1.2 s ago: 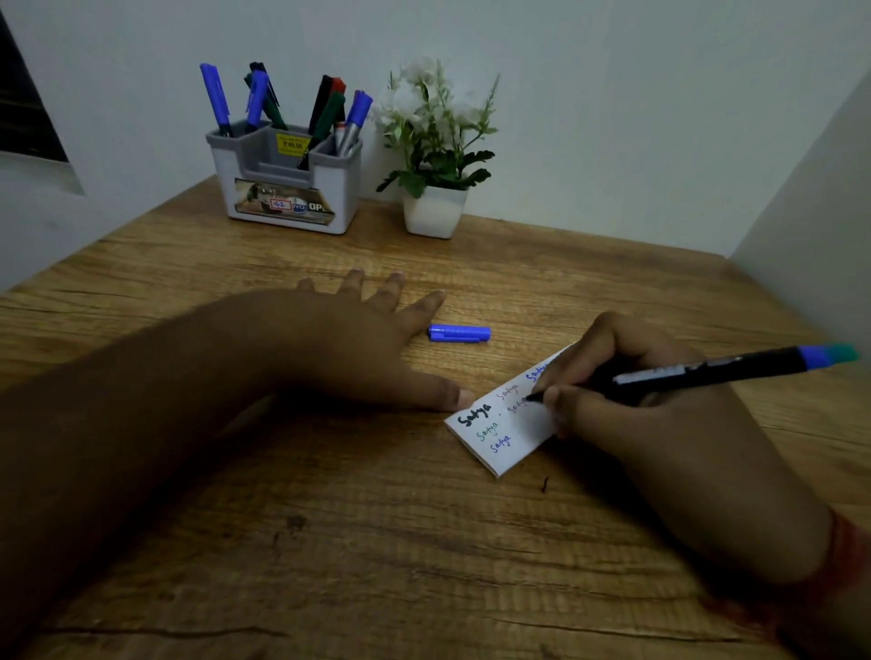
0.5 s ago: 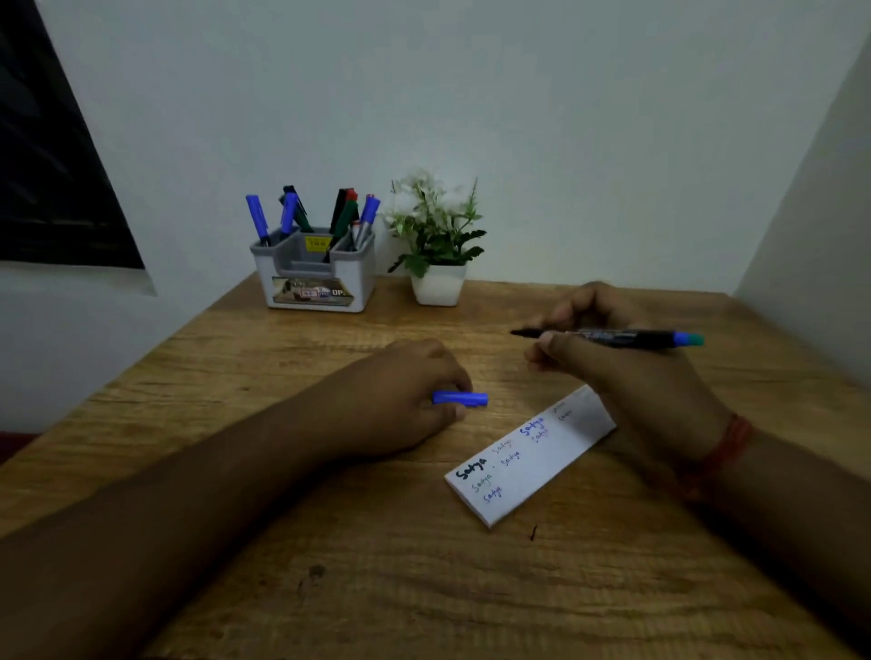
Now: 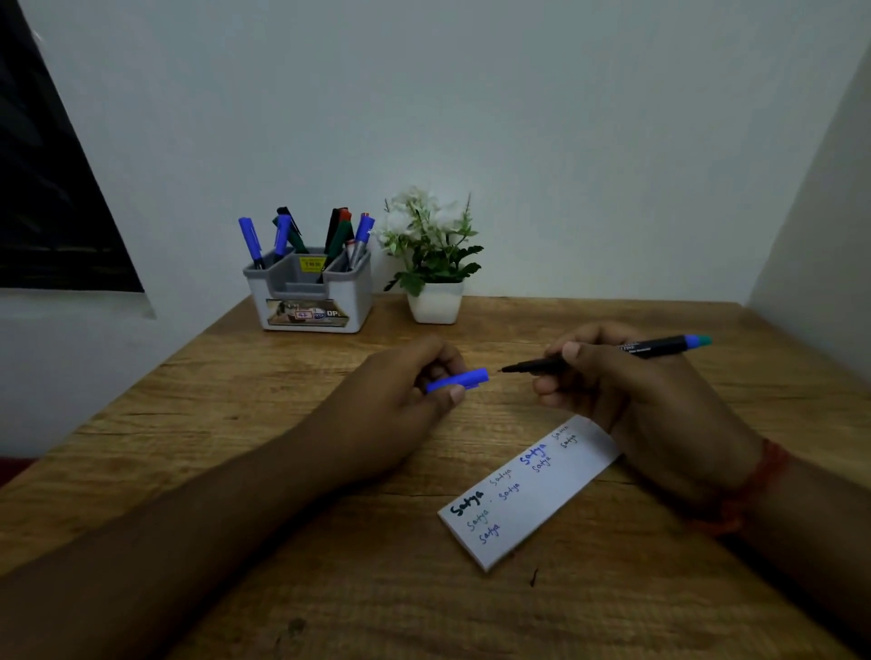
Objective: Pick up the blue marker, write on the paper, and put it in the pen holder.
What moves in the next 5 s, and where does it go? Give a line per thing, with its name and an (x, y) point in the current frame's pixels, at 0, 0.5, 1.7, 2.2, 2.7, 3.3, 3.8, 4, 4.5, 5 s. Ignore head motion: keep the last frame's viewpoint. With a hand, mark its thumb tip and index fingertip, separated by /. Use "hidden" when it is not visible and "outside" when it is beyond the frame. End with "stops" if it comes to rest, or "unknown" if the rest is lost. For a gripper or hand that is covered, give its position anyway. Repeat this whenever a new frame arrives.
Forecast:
black-barrelled blue marker: (610, 354) (582, 372) (484, 298) (281, 126) (287, 146) (287, 191) (295, 214) (297, 212) (284, 225) (284, 263)
blue marker cap: (459, 381) (474, 392) (409, 318) (247, 156) (294, 94) (276, 145) (284, 171) (291, 176) (268, 167) (262, 231)
left hand: (463, 388)/(472, 375) (480, 399)/(491, 384) (417, 320)/(426, 306) (385, 336)/(385, 338) (382, 325)/(380, 325) (377, 338)/(376, 334) (378, 343)/(374, 340) (382, 341)/(374, 344) (385, 345)/(376, 343) (387, 347)/(377, 349)
right hand: (575, 354)/(553, 356) (540, 393)/(539, 376) (509, 291)/(510, 291) (317, 117)/(325, 120) (299, 174)/(296, 159) (295, 199)/(305, 191) (300, 192)/(310, 183) (307, 167)/(305, 160) (288, 172)/(280, 169) (291, 186)/(289, 166)

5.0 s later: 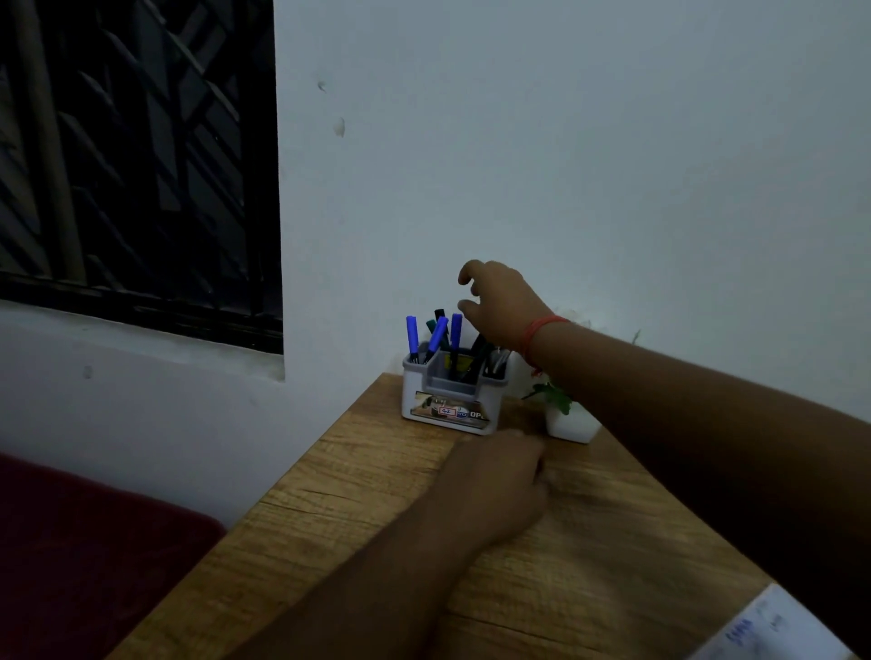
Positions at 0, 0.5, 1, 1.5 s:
white paper strip with writing: (765, 634) (765, 634) (772, 644) (758, 618)
left hand: (557, 471)/(542, 469) (585, 494)/(574, 488) outside/(747, 619) (665, 612)/(663, 549)
right hand: (464, 299)/(464, 280) (758, 529)/(720, 491) (838, 643)/(784, 578) outside/(813, 597)

